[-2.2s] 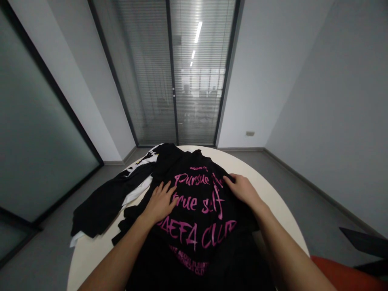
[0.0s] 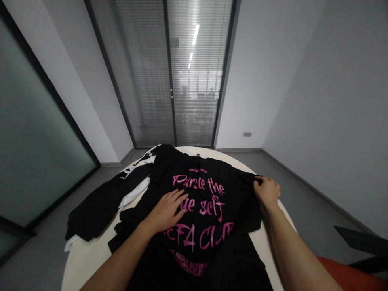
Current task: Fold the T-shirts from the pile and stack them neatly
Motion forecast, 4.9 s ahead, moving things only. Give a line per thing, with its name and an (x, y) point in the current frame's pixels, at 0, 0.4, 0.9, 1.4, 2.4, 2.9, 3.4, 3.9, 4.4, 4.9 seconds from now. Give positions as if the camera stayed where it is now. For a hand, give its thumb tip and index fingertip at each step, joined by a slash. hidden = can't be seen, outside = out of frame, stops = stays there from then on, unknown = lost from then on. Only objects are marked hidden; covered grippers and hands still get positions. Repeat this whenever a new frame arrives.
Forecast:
left hand: (185, 210)/(188, 195) (177, 194)/(179, 183) (164, 174)/(165, 168) unknown
right hand: (257, 179)/(256, 177) (233, 180)/(236, 175) (233, 180)/(233, 184) (234, 181)/(235, 177) (235, 178)/(233, 170) (234, 167)/(237, 173) (234, 164)/(234, 163) (224, 166)/(231, 167) (228, 159)/(229, 158) (239, 157)/(239, 153)

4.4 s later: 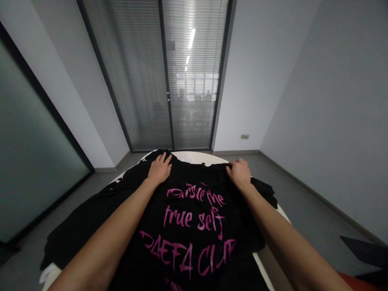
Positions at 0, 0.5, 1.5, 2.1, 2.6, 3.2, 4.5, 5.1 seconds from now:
black T-shirt with pink lettering: (188, 234) (187, 235) (187, 229) (186, 224) (185, 222) (185, 213) stops
left hand: (171, 165)/(171, 156) (171, 162)/(170, 159) (162, 147)/(161, 143) (166, 166)/(162, 163) (158, 186)/(155, 185) (169, 187)/(164, 178) outside (141, 204)/(136, 204)
right hand: (228, 166)/(228, 165) (239, 165)/(238, 160) (225, 159)/(226, 155) (229, 174)/(233, 173) unknown

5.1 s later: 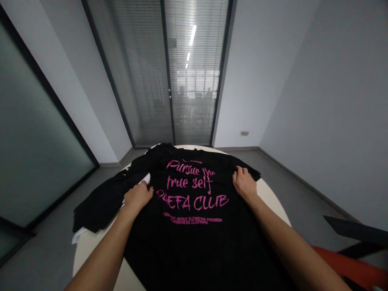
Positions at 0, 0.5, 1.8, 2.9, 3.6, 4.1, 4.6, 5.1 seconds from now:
left hand: (151, 187)/(146, 187) (149, 185)/(146, 182) (150, 176)/(148, 175) (146, 168)/(145, 163) (165, 175)/(164, 165) (197, 191)/(197, 180) (221, 229)/(221, 231) (226, 245)/(227, 241)
right hand: (235, 172)/(237, 168) (181, 198)/(180, 195) (135, 257)/(130, 245) outside (199, 202)/(195, 195) (231, 170)/(231, 166) (226, 173)/(225, 174) (240, 166)/(245, 166)

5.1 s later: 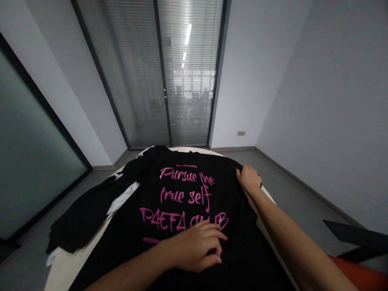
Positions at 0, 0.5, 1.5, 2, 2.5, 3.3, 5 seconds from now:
left hand: (221, 265)/(222, 259) (197, 213)/(201, 202) (196, 214)/(201, 202) (196, 214)/(201, 202) (196, 214)/(201, 202) (198, 218)/(202, 202) outside
right hand: (237, 170)/(242, 170) (249, 172)/(254, 175) (254, 174)/(263, 173) (256, 174)/(260, 174) (211, 167)/(213, 163) (228, 172)/(233, 169) (233, 176)/(235, 178)

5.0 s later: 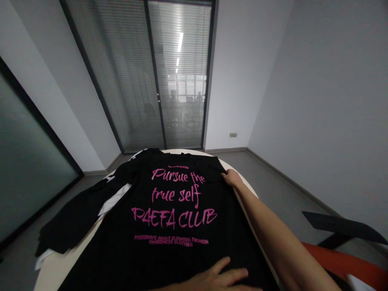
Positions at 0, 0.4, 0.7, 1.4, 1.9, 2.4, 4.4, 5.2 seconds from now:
left hand: outside (222, 290)/(232, 259) (218, 281)/(226, 261) (186, 205)/(187, 196) (185, 209)/(192, 199) (199, 209)/(205, 197) unknown
right hand: (222, 174)/(224, 176) (220, 173)/(224, 174) (222, 171)/(225, 172) (210, 165)/(216, 161) (186, 180)/(183, 176) (196, 187)/(192, 180) (197, 187)/(192, 181) (205, 161)/(205, 156)

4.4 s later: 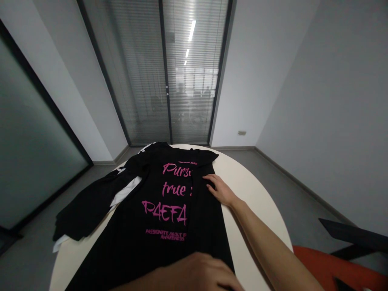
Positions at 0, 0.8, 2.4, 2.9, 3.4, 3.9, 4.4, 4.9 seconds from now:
right hand: (208, 185)/(203, 178) (216, 159)/(215, 153) (204, 158)/(208, 155) (188, 172)/(191, 165) (186, 174)/(188, 168) (145, 168)/(146, 162) (159, 148)/(156, 148) (165, 153)/(171, 145)

